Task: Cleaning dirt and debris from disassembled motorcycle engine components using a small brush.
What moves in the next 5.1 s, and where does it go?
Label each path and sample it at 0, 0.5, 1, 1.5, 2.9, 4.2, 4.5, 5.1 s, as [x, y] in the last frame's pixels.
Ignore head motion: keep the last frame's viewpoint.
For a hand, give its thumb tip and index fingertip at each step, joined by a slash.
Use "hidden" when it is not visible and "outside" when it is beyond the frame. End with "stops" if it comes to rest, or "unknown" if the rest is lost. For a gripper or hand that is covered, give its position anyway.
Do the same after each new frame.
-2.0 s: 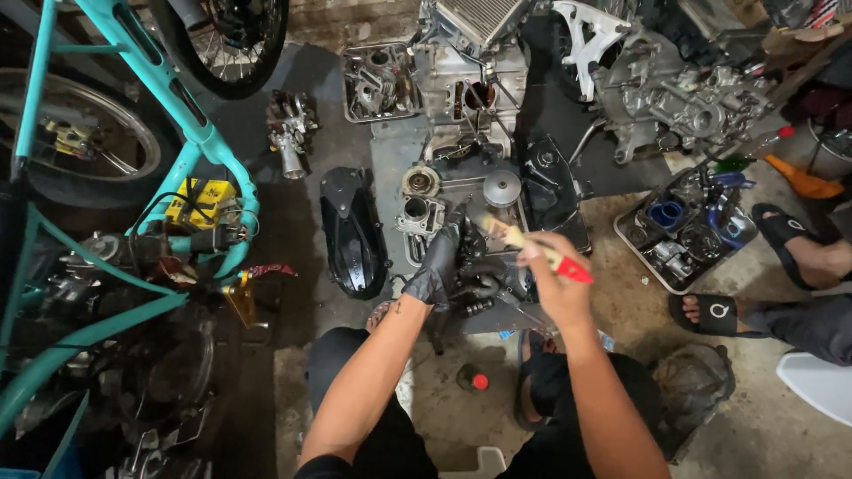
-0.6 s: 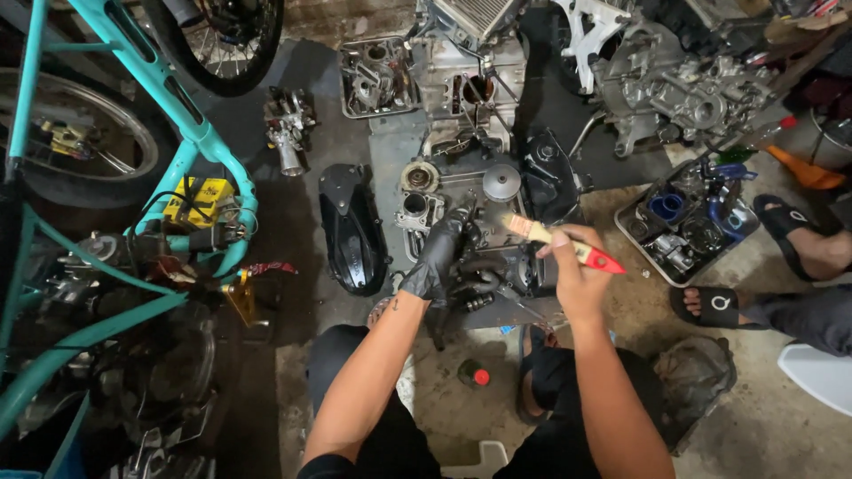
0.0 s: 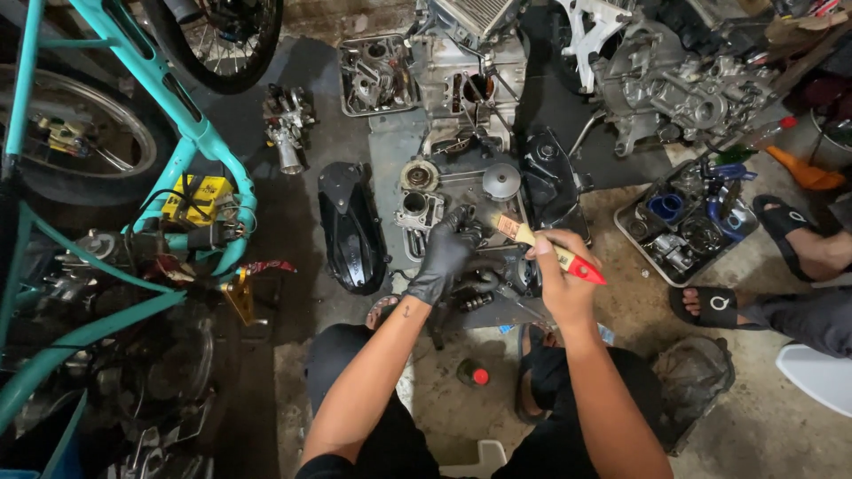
small paintbrush with red-tipped wooden handle: [545, 246] [552, 243] [557, 249] [580, 239] [587, 256] [548, 246] [530, 253] [535, 258]
small dark metal engine part: [465, 220] [471, 219] [468, 221] [483, 241] hidden [473, 234] [475, 229] [478, 224]
left hand: [477, 228]/[477, 210] [493, 221]/[485, 203] [489, 227]/[482, 208] [494, 248]/[490, 234] [510, 311]/[513, 309] [471, 233]/[473, 218] [471, 209]/[494, 223] [453, 201]/[492, 216]
right hand: [541, 240]/[538, 236] [551, 235]/[549, 231] [549, 241]/[546, 238] [579, 230]/[576, 227] [581, 247]/[582, 244] [543, 241]/[544, 237] [521, 248]/[522, 243] [526, 250]/[524, 251]

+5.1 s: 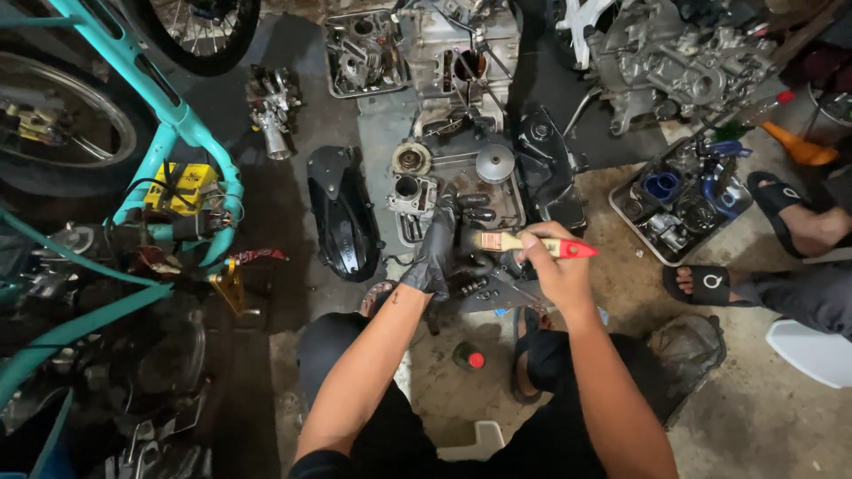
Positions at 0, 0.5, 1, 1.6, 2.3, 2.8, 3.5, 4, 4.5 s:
small paintbrush with red-tipped wooden handle: [531, 245] [534, 246] [531, 235] [538, 234] [534, 236] [523, 247] [554, 232] [569, 233] [567, 235]
small dark metal engine part: [473, 210] [474, 211] [472, 212] [469, 214] [466, 213] [469, 213] [475, 227] hidden hidden
left hand: [448, 187]/[487, 202] [448, 187]/[482, 197] [465, 198]/[481, 205] [464, 204]/[462, 197] [457, 201]/[469, 194] [465, 199]/[476, 201] [490, 234]/[483, 224] [497, 274]/[494, 274] [546, 280]/[542, 277]
right hand: [523, 237]/[521, 237] [526, 235]/[524, 236] [522, 231]/[523, 227] [532, 228]/[533, 224] [527, 231]/[526, 227] [514, 241]/[514, 238] [552, 227]/[549, 225] [562, 228]/[562, 227] [563, 231]/[563, 228]

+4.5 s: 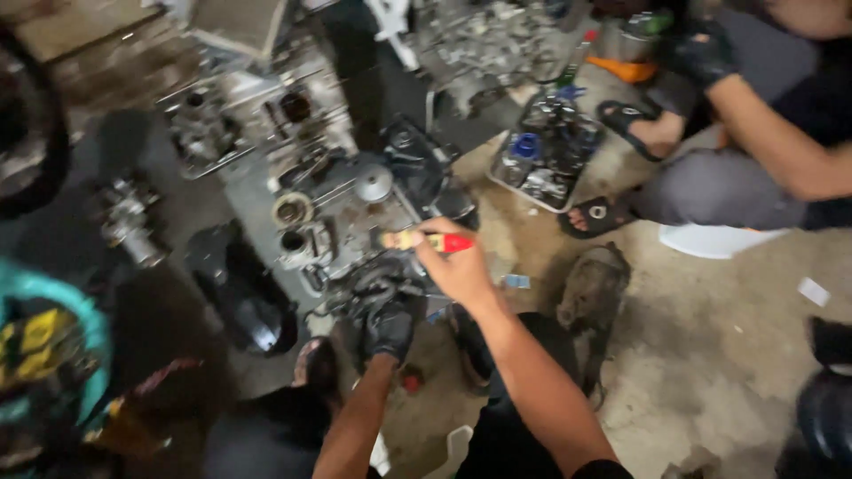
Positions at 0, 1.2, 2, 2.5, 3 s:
small paintbrush with red-tipped wooden handle: [421, 241] [418, 245] [401, 248] [394, 252] [384, 263]
left hand: [448, 278]/[445, 275] [399, 280]/[400, 271] [258, 256]/[246, 226] unknown
right hand: [415, 239]/[415, 236] [410, 246]/[412, 242] [394, 250]/[396, 245] [387, 253]/[389, 248] [380, 265]/[381, 258]

